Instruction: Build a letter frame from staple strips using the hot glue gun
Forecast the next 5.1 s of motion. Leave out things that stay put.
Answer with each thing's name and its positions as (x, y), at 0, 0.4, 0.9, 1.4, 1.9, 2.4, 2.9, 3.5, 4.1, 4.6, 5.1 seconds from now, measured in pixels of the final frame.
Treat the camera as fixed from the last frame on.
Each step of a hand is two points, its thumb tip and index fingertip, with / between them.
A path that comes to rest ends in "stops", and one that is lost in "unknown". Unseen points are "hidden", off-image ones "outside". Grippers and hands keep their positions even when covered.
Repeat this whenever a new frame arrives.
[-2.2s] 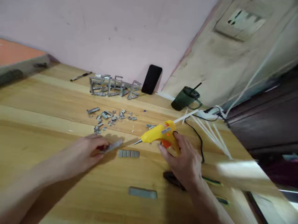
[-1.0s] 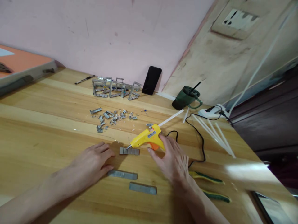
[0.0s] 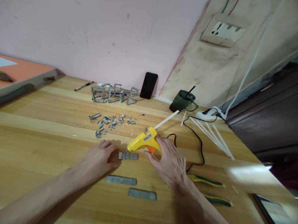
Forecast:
yellow hot glue gun: (145, 139) (141, 141) (138, 143) (136, 145) (136, 145) (136, 145) (136, 146) (135, 142) stops
right hand: (149, 148)/(154, 139) (145, 148)/(150, 138) (144, 149)/(146, 139) (144, 151)/(144, 141) (147, 149)/(145, 142) (148, 150)/(144, 143) (148, 151)/(144, 143) (146, 148)/(144, 140) stops

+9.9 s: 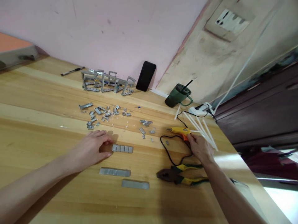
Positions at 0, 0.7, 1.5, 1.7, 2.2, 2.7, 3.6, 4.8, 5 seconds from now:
long staple strip: (115, 172) (110, 169) (123, 148) (133, 140) (133, 146) (131, 155) (124, 164) stops
segmented staple strip: (122, 149) (122, 149) (122, 149) (122, 149) (121, 149) (120, 155) stops
left hand: (108, 151)/(111, 144) (103, 152)/(107, 146) (110, 159)/(113, 149) (112, 153)/(114, 146) (110, 150)/(112, 148) (112, 157)/(114, 152) (110, 168)/(112, 158) (112, 167)/(113, 160) (112, 167)/(114, 160)
right hand: (188, 134)/(189, 136) (113, 172)/(114, 171) (123, 150)/(121, 149) (132, 142)/(131, 143) (132, 148)/(131, 150) (130, 157)/(126, 158) (126, 165)/(122, 165) (125, 163)/(121, 166) (125, 163)/(121, 165)

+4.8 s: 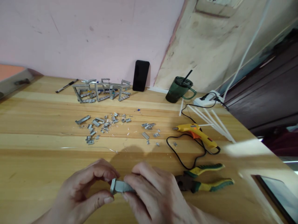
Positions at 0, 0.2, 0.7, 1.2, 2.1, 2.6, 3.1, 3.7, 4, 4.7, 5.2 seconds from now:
long staple strip: (126, 187) (126, 186) (126, 181) (125, 171) (124, 166) stops
segmented staple strip: (113, 185) (114, 185) (115, 186) (116, 188) (116, 183) (118, 181) stops
left hand: (113, 192)/(114, 183) (114, 192)/(115, 184) (117, 184)/(116, 179) (118, 172)/(115, 173) (122, 160)/(116, 164) (119, 157)/(115, 164) (119, 157)/(116, 165) (118, 158)/(115, 167) (118, 158)/(115, 168) stops
right hand: (127, 186)/(125, 187) (127, 186)/(125, 186) (125, 184)/(124, 183) (123, 174)/(123, 175) (124, 165)/(124, 163) (124, 164)/(126, 166) (125, 166)/(126, 165) (130, 166)/(130, 166) (129, 165)/(129, 166) (130, 164)/(128, 168) (127, 165)/(129, 165)

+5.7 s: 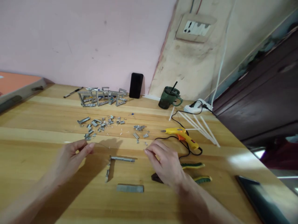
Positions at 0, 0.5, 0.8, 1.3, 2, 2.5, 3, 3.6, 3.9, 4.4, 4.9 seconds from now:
long staple strip: (130, 189) (130, 189) (130, 189) (129, 184) (130, 174) stops
left hand: (91, 146)/(87, 157) (88, 151)/(85, 160) (105, 139)/(106, 134) (107, 142)/(109, 137) (111, 146)/(109, 152) (112, 146)/(114, 149) (114, 137)/(114, 143) (106, 135)/(108, 139) (111, 148)/(109, 141) (103, 136)/(105, 137) (102, 135)/(104, 138)
right hand: (147, 149)/(147, 157) (158, 164)/(160, 176) (155, 165)/(155, 174) (137, 186)/(137, 186) (138, 176)/(137, 177) (136, 177)/(137, 177) (139, 143)/(140, 144) (118, 145)/(118, 147) (117, 140)/(117, 142) (118, 134)/(116, 136) (133, 125)/(136, 130)

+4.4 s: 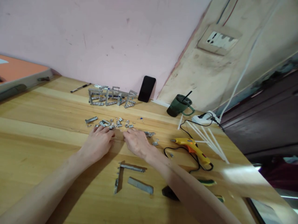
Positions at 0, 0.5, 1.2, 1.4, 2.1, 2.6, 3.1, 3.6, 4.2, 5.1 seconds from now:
short staple piece: (146, 143) (146, 143) (146, 143) (146, 143) (140, 146) (128, 137) (118, 145) (119, 133) (128, 146) (128, 137)
left hand: (111, 138)/(112, 139) (110, 137)/(111, 140) (115, 139)/(118, 140) (114, 137)/(116, 138) (116, 140)/(117, 140) (111, 138)/(111, 139) (106, 132)/(107, 134) (107, 131)/(109, 131) (112, 136)/(116, 136) (112, 138)/(115, 138)
right hand: (126, 138)/(124, 140) (144, 131)/(147, 136) (153, 140)/(155, 145) (148, 145)/(149, 148) (143, 148)/(142, 149) (133, 140)/(130, 142) (125, 143)/(123, 144) (123, 139)/(120, 139) (134, 143)/(132, 144) (133, 140)/(131, 141)

